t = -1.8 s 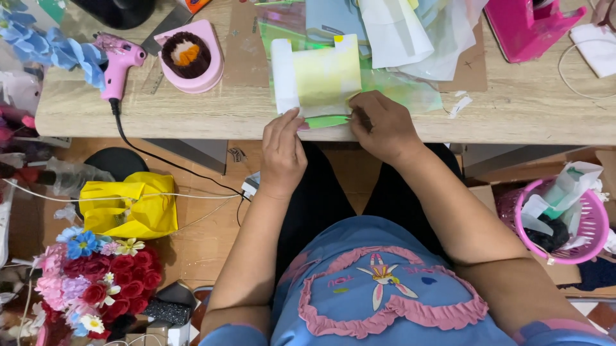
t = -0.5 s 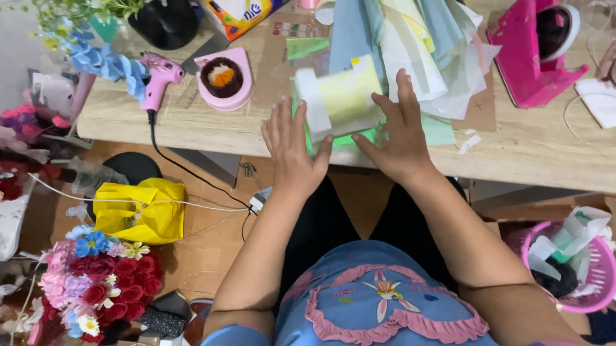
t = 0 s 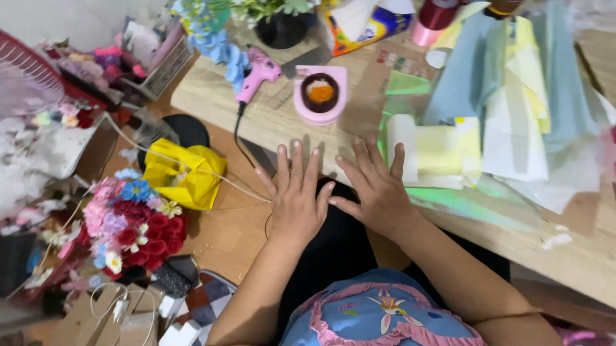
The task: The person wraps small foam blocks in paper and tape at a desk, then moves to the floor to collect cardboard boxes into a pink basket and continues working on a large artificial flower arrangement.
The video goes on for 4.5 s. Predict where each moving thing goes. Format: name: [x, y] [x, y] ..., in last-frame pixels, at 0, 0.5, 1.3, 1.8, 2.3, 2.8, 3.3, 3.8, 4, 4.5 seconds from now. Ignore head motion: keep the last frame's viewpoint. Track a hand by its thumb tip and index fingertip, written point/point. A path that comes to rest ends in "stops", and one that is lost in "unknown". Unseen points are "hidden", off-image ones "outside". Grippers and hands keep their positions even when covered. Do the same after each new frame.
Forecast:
left hand: [334, 182]/[318, 151] [220, 252]/[178, 233] [241, 275]/[203, 258] [308, 214]/[271, 175] [238, 44]/outside [223, 145]/[124, 119] [179, 239]/[48, 244] [120, 316]/outside [85, 334]/outside outside
right hand: [327, 198]/[336, 157] [226, 249]/[208, 208] [235, 274]/[211, 236] [294, 221]/[275, 171] [212, 17]/outside [224, 145]/[163, 81] [207, 216]/[115, 147] [163, 250]/[55, 156] [106, 278]/outside outside

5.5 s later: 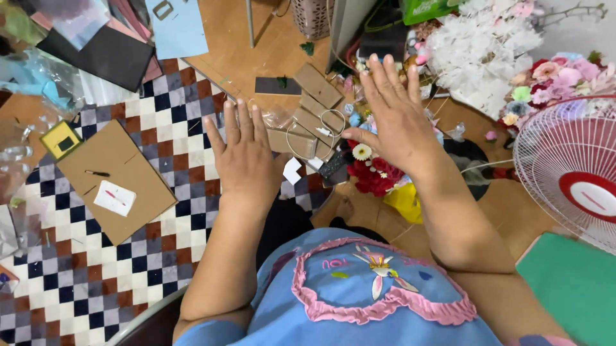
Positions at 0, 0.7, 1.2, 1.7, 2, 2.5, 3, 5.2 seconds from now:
left hand: [293, 152]/[256, 105] [192, 87]/[171, 41] [248, 62]/[246, 21] [259, 64]/[277, 37] [283, 95]/[303, 74] [312, 134]/[326, 122] [336, 135]/[349, 123] unknown
right hand: [345, 133]/[362, 68] [221, 70]/[241, 17] [276, 57]/[307, 21] [268, 60]/[303, 45] [289, 92]/[321, 85] [316, 131]/[336, 133] [336, 134]/[356, 129] unknown

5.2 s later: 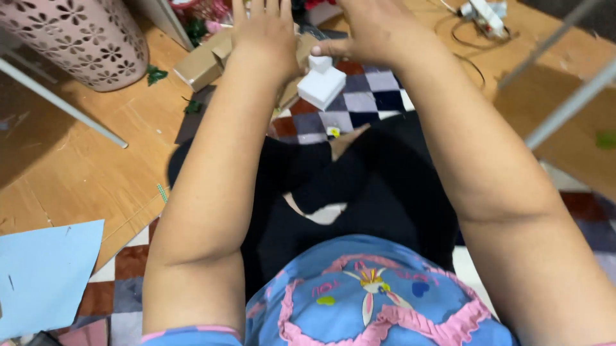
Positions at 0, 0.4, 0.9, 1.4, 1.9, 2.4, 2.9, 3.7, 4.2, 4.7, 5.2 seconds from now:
clear plastic bag: [254, 241] [254, 241] [213, 99] outside [296, 21] [272, 71] [286, 67] [382, 45] [357, 29] [387, 38] [212, 52]

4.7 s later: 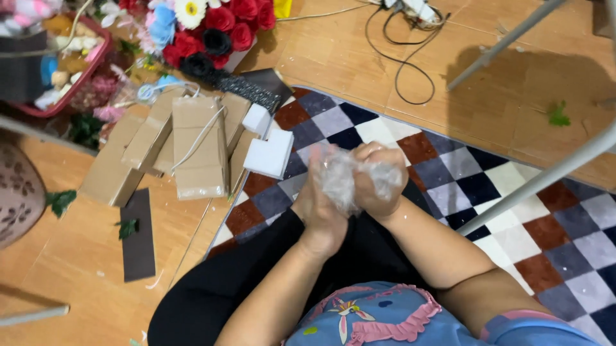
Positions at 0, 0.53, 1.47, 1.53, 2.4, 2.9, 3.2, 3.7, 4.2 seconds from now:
clear plastic bag: [351, 179] [129, 235] outside outside [95, 294] [138, 308] outside outside outside
pink basket with flower cutouts: [17, 192] [17, 192] outside outside outside outside outside outside outside
long taped cardboard box: [199, 147] [199, 147] [197, 153] [196, 157] [286, 138] outside outside outside [126, 239]
left hand: [353, 191]/[319, 147] [96, 232]/[47, 222] outside outside [89, 296]/[39, 289] [150, 322]/[97, 305] [87, 342]/[57, 340] outside outside
right hand: [349, 173]/[363, 162] [224, 208]/[207, 171] [211, 181]/[215, 172] [214, 181]/[217, 171] [328, 166]/[316, 144] outside outside [8, 166]/outside [182, 143]/[177, 119]

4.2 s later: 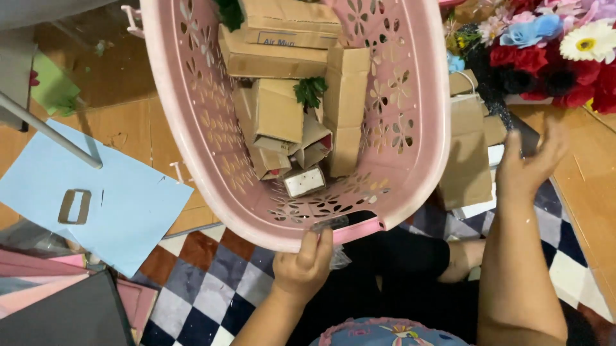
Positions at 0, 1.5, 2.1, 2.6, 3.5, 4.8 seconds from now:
clear plastic bag: [335, 250] [302, 231] hidden hidden [312, 234] [309, 223]
pink basket with flower cutouts: [298, 115] [346, 125] [346, 104] [347, 87] [298, 105] [300, 78]
long taped cardboard box: [466, 154] [466, 154] [437, 153] [527, 102] [336, 75] [336, 75]
left hand: [323, 235]/[327, 231] [300, 221]/[292, 221] unknown
right hand: [508, 134]/[543, 120] [536, 90]/[549, 73] [438, 209]/[467, 176] [492, 186]/[537, 163] [511, 141]/[518, 136] [448, 157]/[439, 160]

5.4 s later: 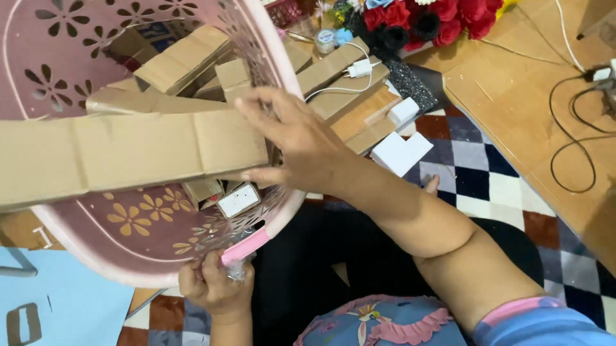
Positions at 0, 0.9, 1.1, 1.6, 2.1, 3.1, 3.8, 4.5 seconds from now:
clear plastic bag: [234, 267] [201, 263] [194, 261] [225, 263] [238, 259] [191, 269] [228, 242] [233, 260]
pink basket with flower cutouts: [149, 135] [163, 140] [166, 145] [161, 148] [171, 151] [145, 148] [135, 136] [115, 163]
long brown cardboard box: [130, 154] [153, 170] stops
flat narrow cardboard box: [371, 136] [371, 136] [371, 136] [345, 130] [255, 83] [157, 84] stops
cardboard box with white end: [346, 93] [346, 93] [346, 93] [346, 93] [346, 93] [346, 93] [337, 142] [396, 32]
notched white foam block: [401, 153] [443, 139] [458, 145] [458, 145] [458, 145] [458, 145] [458, 145] hidden
left hand: [217, 259]/[215, 253] [191, 256]/[184, 255] [181, 246]/[177, 248] [209, 245]/[207, 250] [219, 243]/[219, 248] [190, 254]/[170, 258] [204, 229]/[203, 233] [209, 247]/[207, 244]
right hand: [248, 175]/[246, 96] [414, 158]/[439, 129] [396, 155]/[396, 122] [354, 135]/[345, 110] [294, 113]/[288, 94] [333, 135]/[323, 119] [351, 177]/[336, 147] [417, 86]/[473, 20]

